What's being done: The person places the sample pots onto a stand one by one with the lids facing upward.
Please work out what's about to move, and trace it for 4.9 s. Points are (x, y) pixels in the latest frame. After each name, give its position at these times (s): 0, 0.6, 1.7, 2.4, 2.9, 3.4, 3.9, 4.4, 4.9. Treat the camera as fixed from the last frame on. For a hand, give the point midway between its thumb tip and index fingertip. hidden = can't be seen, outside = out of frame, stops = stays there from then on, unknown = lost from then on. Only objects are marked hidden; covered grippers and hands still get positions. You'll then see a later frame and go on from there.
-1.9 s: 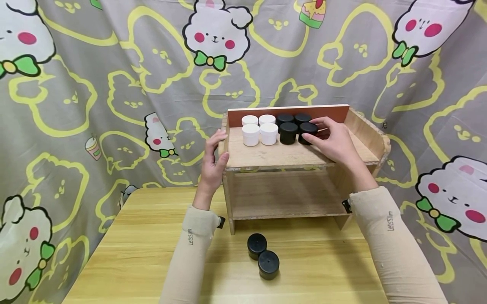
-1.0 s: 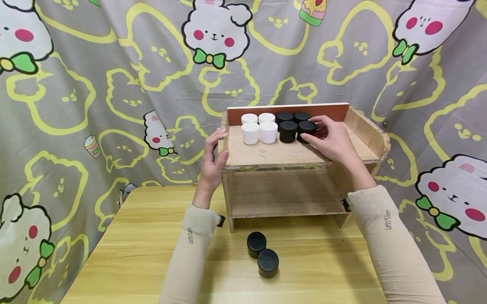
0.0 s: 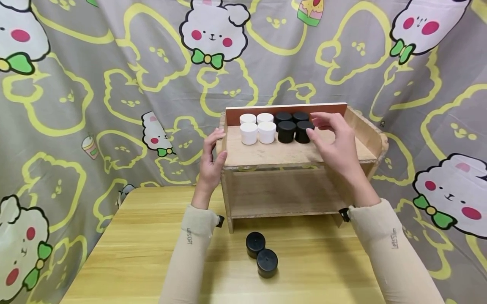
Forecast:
large black sample pot: (267, 263) (267, 263) (267, 263) (267, 263) (267, 263) (269, 258) (269, 249) (273, 235) (280, 220)
right hand: (312, 124) (290, 187) (267, 255) (268, 266) (267, 267) (268, 262) (269, 251) (272, 236) (280, 219)

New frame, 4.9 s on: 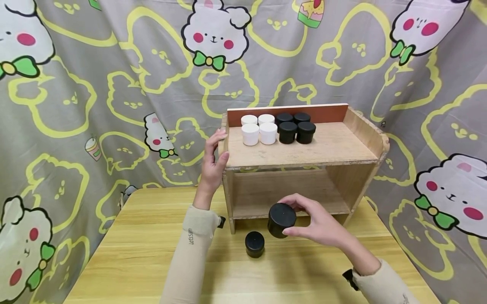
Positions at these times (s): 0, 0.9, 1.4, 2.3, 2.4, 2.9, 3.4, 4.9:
large black sample pot: (282, 220) (299, 178) (319, 141) (333, 117) (333, 117) (327, 117) (325, 119) (322, 121)
right hand: (281, 219) (302, 173) (323, 136) (337, 109) (336, 109) (330, 108) (328, 110) (325, 112)

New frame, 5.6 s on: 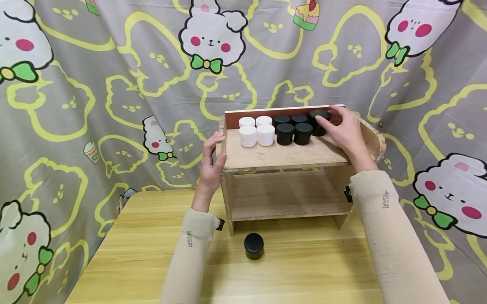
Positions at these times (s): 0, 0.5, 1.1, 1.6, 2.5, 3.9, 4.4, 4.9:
large black sample pot: (254, 247) (254, 247) (254, 247) (254, 247) (254, 247) (254, 243) (254, 241) (256, 237)
right hand: (325, 109) (329, 102) (294, 154) (271, 205) (250, 242) (250, 243) (250, 241) (251, 237)

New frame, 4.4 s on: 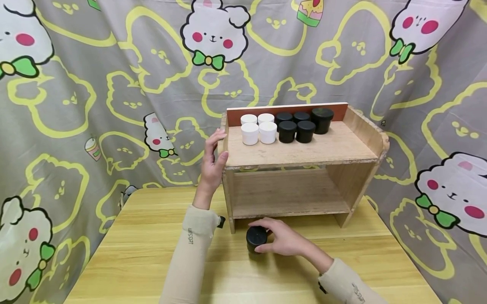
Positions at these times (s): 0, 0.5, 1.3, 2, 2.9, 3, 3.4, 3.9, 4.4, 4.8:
large black sample pot: (256, 239) (258, 235) (261, 225) (267, 214) (285, 191) (286, 189) (296, 174) (315, 155) (332, 137) (337, 127)
right hand: (252, 239) (253, 235) (256, 224) (262, 212) (281, 187) (282, 185) (294, 169) (312, 147) (330, 127) (335, 117)

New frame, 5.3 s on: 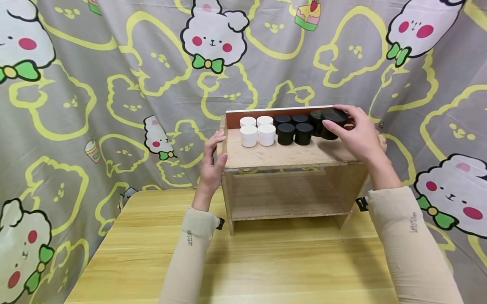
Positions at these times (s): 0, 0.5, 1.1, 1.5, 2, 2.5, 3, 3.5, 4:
large black sample pot: (333, 123) (330, 129) stops
right hand: (331, 114) (328, 118) (328, 122) (328, 123) (327, 124) (327, 124) (327, 123) (329, 124) (335, 124)

